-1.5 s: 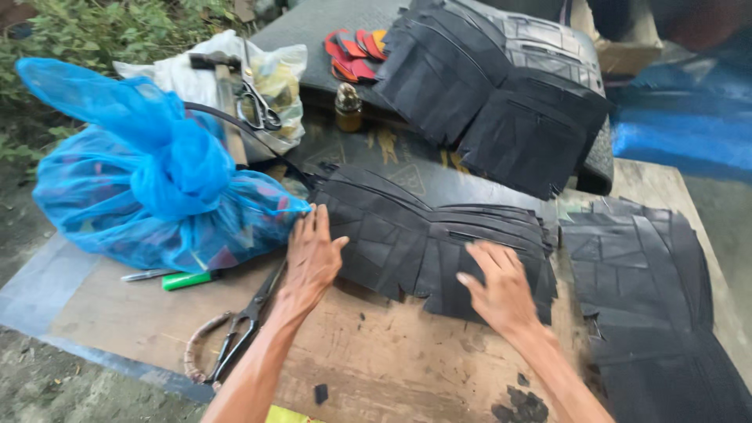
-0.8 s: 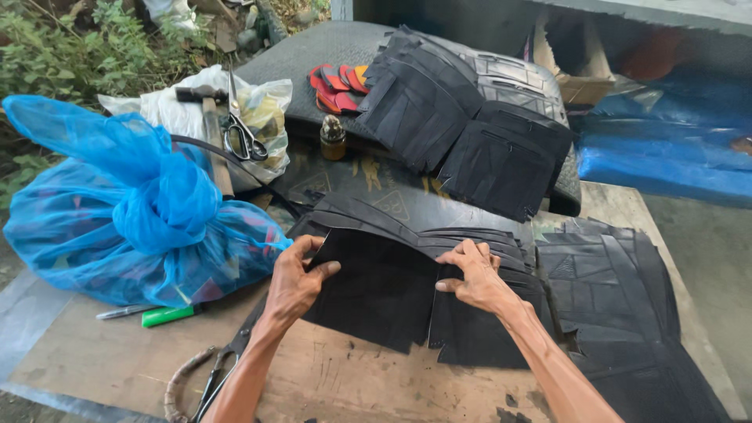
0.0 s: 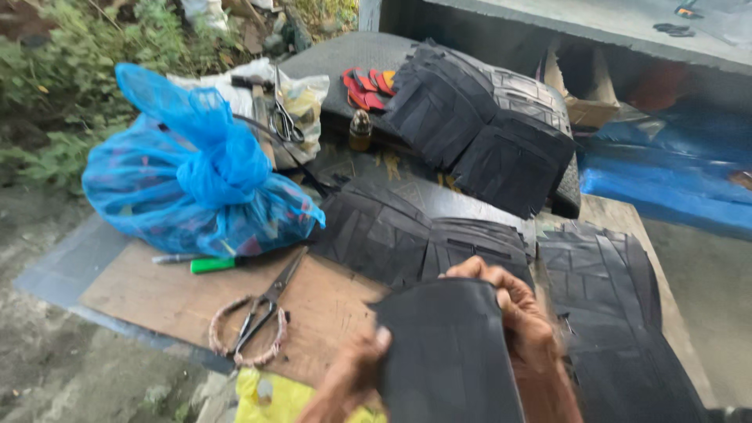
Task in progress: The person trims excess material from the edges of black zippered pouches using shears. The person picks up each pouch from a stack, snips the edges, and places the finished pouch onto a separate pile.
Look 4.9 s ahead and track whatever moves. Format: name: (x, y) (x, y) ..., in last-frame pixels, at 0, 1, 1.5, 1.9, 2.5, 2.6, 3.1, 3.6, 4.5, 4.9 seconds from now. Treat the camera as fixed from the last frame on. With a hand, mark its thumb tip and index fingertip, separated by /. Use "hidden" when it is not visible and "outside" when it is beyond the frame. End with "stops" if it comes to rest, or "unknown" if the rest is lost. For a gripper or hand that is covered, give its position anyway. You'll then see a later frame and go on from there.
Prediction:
black zippered patchwork pouch: (444, 352) (371, 357) (368, 342) (364, 339) (374, 332) (380, 328) (382, 327) (383, 330) (378, 344) (382, 350)
left hand: (387, 329)/(401, 330) (314, 325)/(317, 316) (309, 319)/(307, 311) (306, 317)/(294, 318) (314, 298)/(301, 299) (319, 291)/(309, 288) (322, 295)/(324, 280) (327, 280)/(317, 286) (377, 271)/(350, 250) (392, 268)/(376, 245)
right hand: (501, 287)/(476, 284) (433, 361)/(437, 337) (438, 359)/(444, 341) (441, 365)/(447, 350) (453, 375)/(460, 362) (456, 376)/(469, 367) (465, 370)/(473, 363) (465, 374)/(468, 365) (449, 378)/(453, 362) (393, 270)/(395, 259)

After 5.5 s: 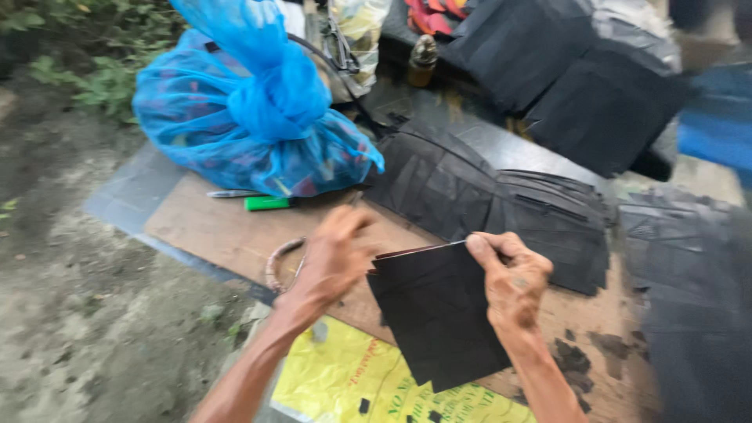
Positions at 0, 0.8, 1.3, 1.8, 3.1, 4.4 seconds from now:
large shears with cloth-wrapped handles: (289, 256) (333, 314) (364, 315) (364, 312) (291, 237) (291, 237)
black zippered patchwork pouch: (437, 315) (421, 337) (417, 340) (412, 340) (418, 322) (691, 309)
left hand: (375, 249)/(370, 224) (285, 354)/(309, 297) (313, 346)/(344, 304) (319, 344)/(341, 319) (382, 284)/(379, 269) (478, 290)/(481, 285)
right hand: (469, 239)/(473, 235) (448, 294)/(452, 285) (442, 303)/(446, 296) (436, 295)/(437, 287) (491, 373)/(498, 351) (729, 272)/(748, 267)

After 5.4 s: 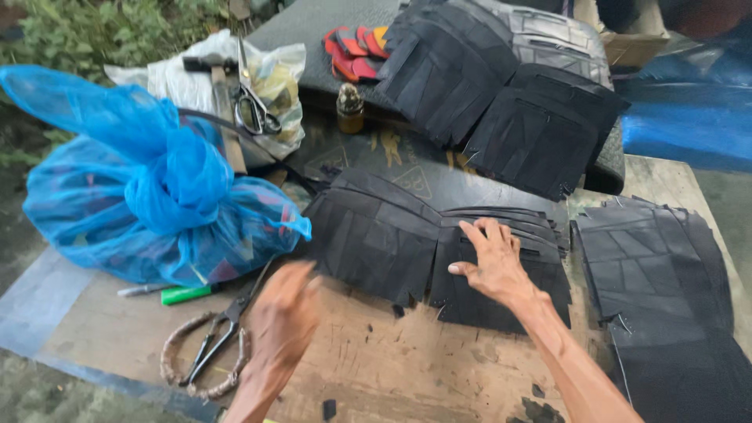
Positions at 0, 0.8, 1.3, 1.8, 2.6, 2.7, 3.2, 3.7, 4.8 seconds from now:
black zippered patchwork pouch: (432, 261) (445, 303) (465, 401) (377, 404) outside outside (386, 407) (390, 397) (394, 408)
left hand: (312, 286)/(307, 266) (349, 244)/(339, 219) (388, 363)/(401, 351) (313, 369)/(323, 358) (317, 388)/(322, 377) (318, 391)/(323, 380) (296, 381)/(281, 375) (292, 404)/(288, 398) (383, 327)/(354, 295)
right hand: (452, 270)/(462, 225) (475, 291)/(483, 289) (566, 383)/(516, 350) outside/(460, 396) outside/(470, 421) outside outside outside/(486, 410) (434, 362)/(438, 334)

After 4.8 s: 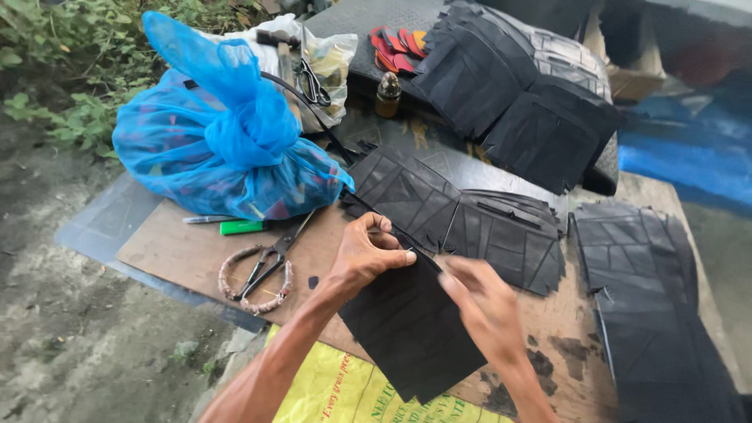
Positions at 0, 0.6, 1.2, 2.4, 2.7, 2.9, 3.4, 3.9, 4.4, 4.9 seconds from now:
large shears with cloth-wrapped handles: (276, 250) (276, 250) (282, 269) (377, 262) (375, 264) (345, 254) (335, 226) stops
black zippered patchwork pouch: (411, 329) (415, 330) (409, 322) (413, 319) (413, 323) (413, 325) (408, 319) (415, 324) (410, 323) (641, 231)
left hand: (410, 256)/(388, 232) (390, 278)/(380, 232) (285, 286)/(268, 283) (338, 306)/(357, 274) (337, 305)/(356, 280) (330, 285)/(331, 281) (369, 291)/(350, 252) (385, 299)/(381, 269) (379, 297)/(386, 279) (403, 200)/(409, 151)
right hand: (450, 283)/(453, 267) (420, 251)/(421, 248) (426, 256)/(426, 255) (435, 253)/(433, 248) (431, 253)/(427, 249) (432, 246)/(431, 245) (479, 337)/(486, 319) (470, 354)/(481, 331) (468, 354)/(481, 338) (718, 246)/(713, 257)

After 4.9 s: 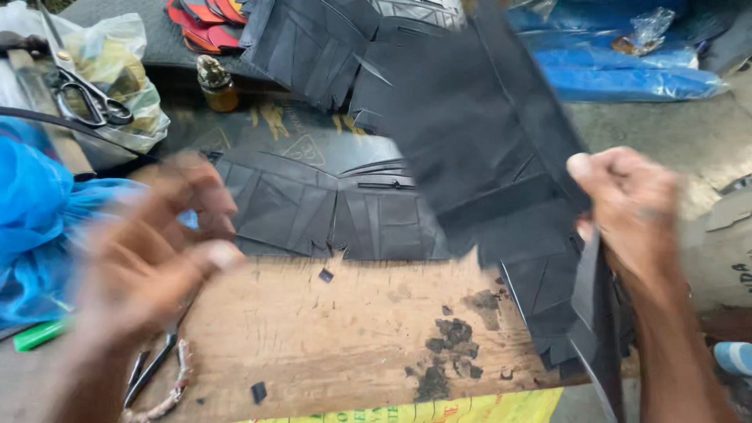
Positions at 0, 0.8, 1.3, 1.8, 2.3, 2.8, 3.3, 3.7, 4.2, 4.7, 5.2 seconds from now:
black zippered patchwork pouch: (517, 176) (514, 231) stops
black zippered patchwork pouch: (335, 214) (335, 214) (335, 214) (329, 208) (329, 217) (358, 340) (292, 348) (288, 353) (283, 357) (292, 336) (323, 331)
left hand: (224, 258)/(204, 188) (341, 295)/(322, 299) (251, 199)/(223, 169) (242, 196)/(200, 158) (203, 194)/(208, 179) (299, 320)/(305, 309) (224, 340)/(238, 336) (222, 352)/(230, 339) (216, 357)/(219, 344) (197, 343)/(186, 326) (207, 344)/(208, 333)
right hand: (585, 178)/(584, 189) (404, 207)/(402, 191) (386, 208)/(380, 172) (359, 217)/(353, 173) (373, 201)/(372, 193) (402, 256)/(356, 218) (381, 323)/(367, 305) (370, 319)/(376, 300) (373, 328)/(372, 322) (407, 325)/(407, 316) (428, 303)/(424, 300)

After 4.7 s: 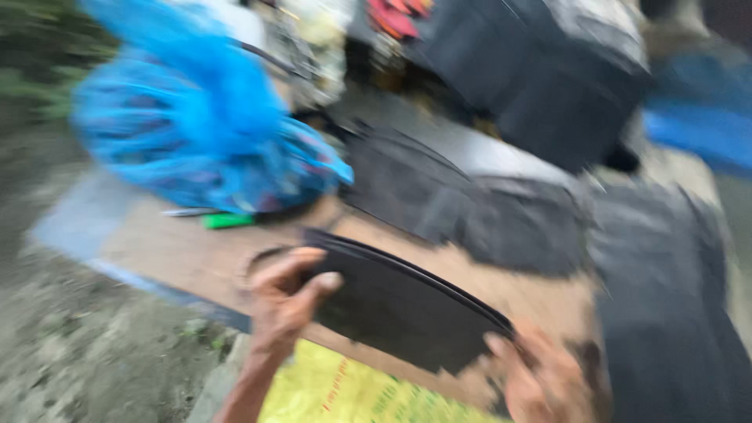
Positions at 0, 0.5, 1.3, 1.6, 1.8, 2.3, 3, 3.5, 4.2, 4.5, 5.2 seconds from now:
large shears with cloth-wrapped handles: (273, 255) (273, 255) (273, 255) (273, 255) (273, 255) (273, 255) (273, 255) (273, 255) (316, 282) (342, 310) (353, 308)
black zippered patchwork pouch: (405, 305) (424, 312) (420, 307) (427, 314) (427, 314) (422, 322) (418, 349) (416, 354) (411, 354) stops
left hand: (329, 279)/(325, 261) (356, 280)/(355, 272) (366, 242)/(350, 232) (369, 239)/(351, 236) (368, 243)/(351, 241) (365, 250)/(342, 254) (396, 284)/(369, 293) (389, 296)/(370, 298) (290, 325)/(293, 301) (285, 357)/(311, 300) (310, 351)/(334, 319)
right hand: (500, 344)/(502, 336) (510, 337)/(505, 332) (509, 344)/(508, 335) (504, 326)/(508, 328) (504, 318)/(509, 330) (505, 321)/(510, 347) (429, 289)/(427, 273) (402, 281)/(402, 275) (406, 284)/(406, 279) (410, 286)/(408, 274) (401, 287)/(398, 276)

